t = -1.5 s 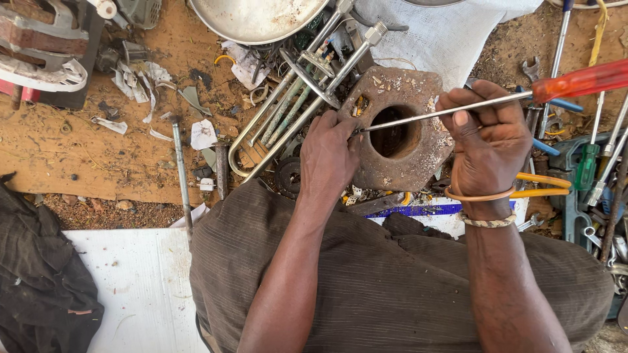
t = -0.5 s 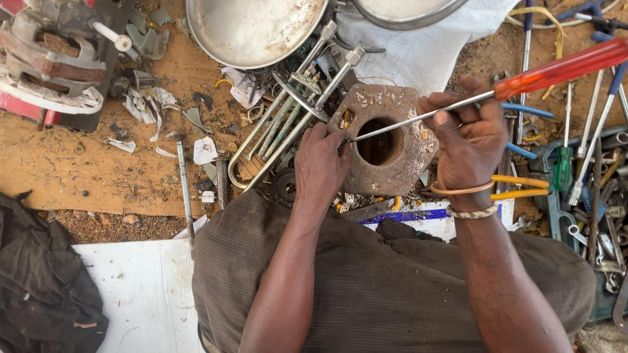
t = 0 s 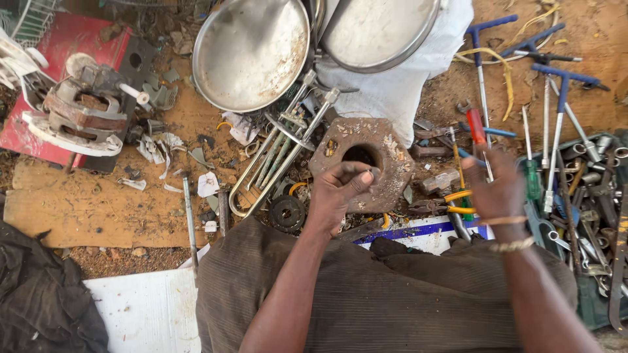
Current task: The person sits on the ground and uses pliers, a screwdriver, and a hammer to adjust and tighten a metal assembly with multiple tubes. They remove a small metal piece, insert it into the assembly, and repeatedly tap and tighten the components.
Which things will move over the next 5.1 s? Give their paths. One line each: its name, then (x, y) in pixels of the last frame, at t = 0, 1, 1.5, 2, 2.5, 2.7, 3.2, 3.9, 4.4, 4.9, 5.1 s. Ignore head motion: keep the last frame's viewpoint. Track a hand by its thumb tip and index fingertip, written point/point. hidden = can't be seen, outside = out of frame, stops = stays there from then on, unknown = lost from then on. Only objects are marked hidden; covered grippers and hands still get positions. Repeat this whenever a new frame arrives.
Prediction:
small dark metal part with spring: (374, 175) (317, 171) (304, 179) (298, 185) (297, 184) (300, 183) (303, 173) (314, 154) (315, 154) (289, 182) (284, 175)
left hand: (371, 177)/(370, 168) (312, 175)/(308, 169) (295, 176)/(296, 173) (289, 177)/(294, 178) (288, 176)/(293, 176) (290, 176)/(295, 176) (295, 167)/(301, 169) (305, 149)/(310, 153) (311, 146)/(312, 147) (284, 158)/(292, 166) (270, 157)/(285, 167)
right hand: (464, 158)/(474, 146) (413, 163)/(416, 157) (412, 163)/(417, 158) (409, 166)/(415, 158) (409, 164)/(415, 157) (410, 162)/(418, 157) (388, 173)/(390, 168) (367, 189)/(371, 190) (365, 174)/(371, 171) (417, 147)/(420, 141) (423, 141)/(423, 142)

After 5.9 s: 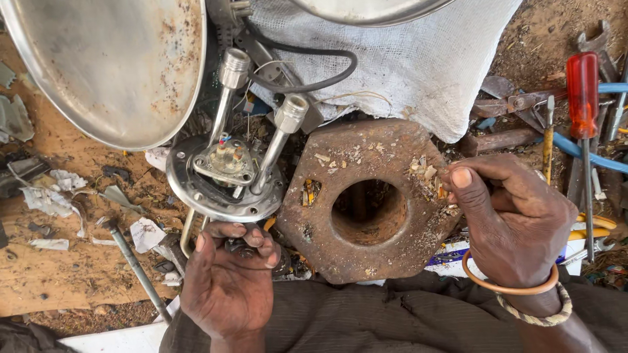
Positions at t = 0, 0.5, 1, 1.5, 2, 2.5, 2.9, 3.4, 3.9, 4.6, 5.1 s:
small dark metal part with spring: (238, 245) (268, 249) (263, 246) (252, 248) (260, 234) (259, 258) hidden hidden hidden hidden hidden
tiny metal contact piece: hidden hidden hidden hidden (402, 208) (466, 231) (460, 289) outside outside hidden hidden
left hand: (196, 242)/(232, 232) (205, 251)/(262, 220) (211, 239)/(268, 213) (206, 236)/(262, 211) (221, 220)/(272, 201) (231, 241)/(259, 221) outside outside outside (400, 275)/(391, 228) (225, 226)/(215, 210)
right hand: (455, 171)/(458, 167) (443, 168)/(448, 167) (369, 206)/(374, 200) (391, 189)/(404, 190) (413, 222)/(412, 199) (491, 226)/(452, 211) (418, 218)/(400, 202) outside/(448, 334) outside outside outside

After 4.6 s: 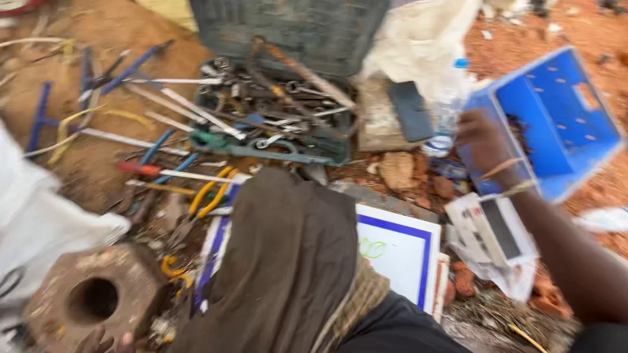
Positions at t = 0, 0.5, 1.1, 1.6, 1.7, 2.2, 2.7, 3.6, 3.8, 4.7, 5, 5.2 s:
metal heating element assembly with tubes: outside outside (36, 344) outside (65, 351) outside outside (48, 339) (53, 329) (40, 335) (47, 327) (48, 330)
yellow-handled pliers: (204, 201) (204, 201) (204, 201) (204, 201) (204, 201) (204, 201) (204, 201) (203, 207) (200, 202) (131, 261) (117, 263) (119, 260)
left hand: (155, 297)/(129, 288) outside outside outside outside outside outside (71, 329)/(28, 341) (76, 317)/(28, 331) (71, 326)/(19, 338) (81, 317)/(29, 328) (77, 320)/(21, 332)
right hand: (449, 119)/(444, 115) (287, 150)/(284, 144) (2, 315)/outside (45, 309)/(27, 286) (87, 300)/(78, 275) (103, 311)/(108, 293) (111, 293)/(101, 279) (224, 210)/(199, 193) (220, 201)/(194, 185) (125, 263)/(149, 232) (113, 269)/(144, 235) (116, 262)/(143, 226)

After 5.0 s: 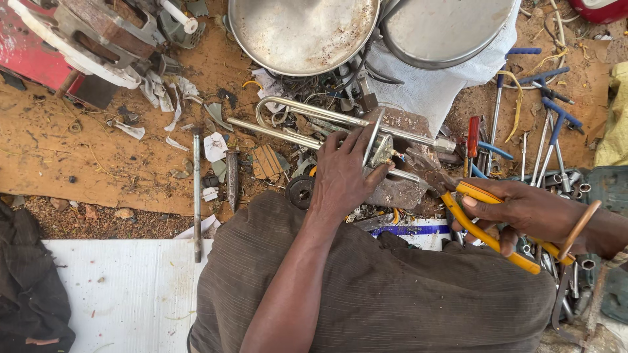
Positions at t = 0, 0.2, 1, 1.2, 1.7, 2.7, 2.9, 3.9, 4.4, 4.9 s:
metal heating element assembly with tubes: (358, 132) (358, 135) (362, 139) (373, 137) (360, 136) stops
yellow-handled pliers: (461, 198) (462, 197) (461, 205) (485, 163) (490, 198) hidden hidden hidden hidden hidden
small metal terminal nut: (400, 155) (399, 156) (398, 164) (400, 158) (404, 145) (401, 144) (397, 147) stops
left hand: (389, 169)/(368, 126) (389, 168)/(369, 124) (392, 175)/(376, 129) (404, 165)/(379, 124) (392, 163)/(366, 121) stops
right hand: (460, 198)/(460, 196) (468, 200)/(470, 195) (462, 226)/(465, 222) (508, 175)/(505, 150) (483, 213)/(499, 187) (399, 147)/(399, 132) (399, 146)/(399, 142) (404, 147)/(398, 143) (403, 146)/(401, 136) (403, 151)/(399, 142)

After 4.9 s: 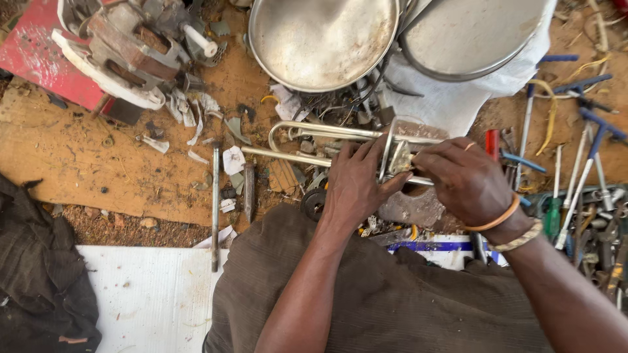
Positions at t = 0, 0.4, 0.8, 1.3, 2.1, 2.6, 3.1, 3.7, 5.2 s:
metal heating element assembly with tubes: (377, 149) (371, 148) (372, 146) (371, 147) (363, 153) hidden hidden (376, 155) (370, 168)
small metal terminal nut: (413, 159) (412, 160) (413, 158) (414, 165) (479, 194) hidden hidden hidden hidden
left hand: (408, 177)/(381, 135) (403, 179)/(382, 136) (403, 178)/(382, 136) (404, 180)/(380, 137) (398, 180)/(367, 148) (408, 173)/(386, 138) unknown
right hand: (421, 167)/(416, 158) (418, 164)/(421, 165) (418, 163)/(421, 152) (416, 168)/(420, 141) (522, 204)/(483, 180) outside outside (405, 193)/(434, 158) (394, 200)/(422, 158)

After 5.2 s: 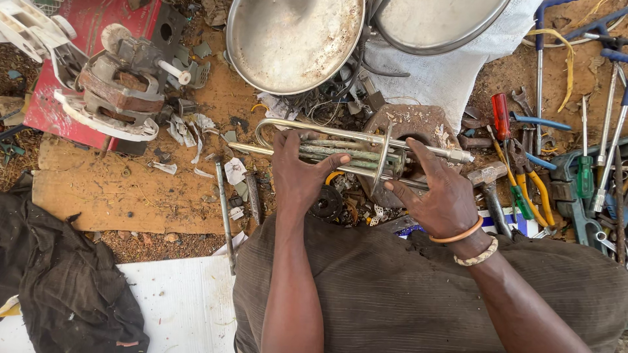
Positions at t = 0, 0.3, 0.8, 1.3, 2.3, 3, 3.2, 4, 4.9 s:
metal heating element assembly with tubes: (358, 159) (357, 153) (356, 147) (365, 144) (405, 142) (434, 143) (434, 142) (418, 153) (425, 146)
screwdriver with green handle and yellow shaft: (510, 178) (510, 178) (510, 178) (510, 178) (510, 178) (510, 178) (510, 178) (510, 178) (491, 244)
left hand: (351, 159)/(312, 142) (344, 149)/(298, 133) (345, 154)/(299, 116) (340, 150)/(288, 102) (408, 190)/(389, 124) (406, 191)/(381, 154) (402, 197)/(381, 157) (358, 202)/(358, 145) (387, 213)/(361, 155)
right hand: (388, 187)/(412, 139) (398, 180)/(420, 132) (392, 179)/(409, 132) (407, 165)/(425, 127) (434, 187)/(409, 190) (466, 199)/(473, 182) (441, 178)/(454, 151) (542, 181)/(551, 177) (492, 266)/(499, 248)

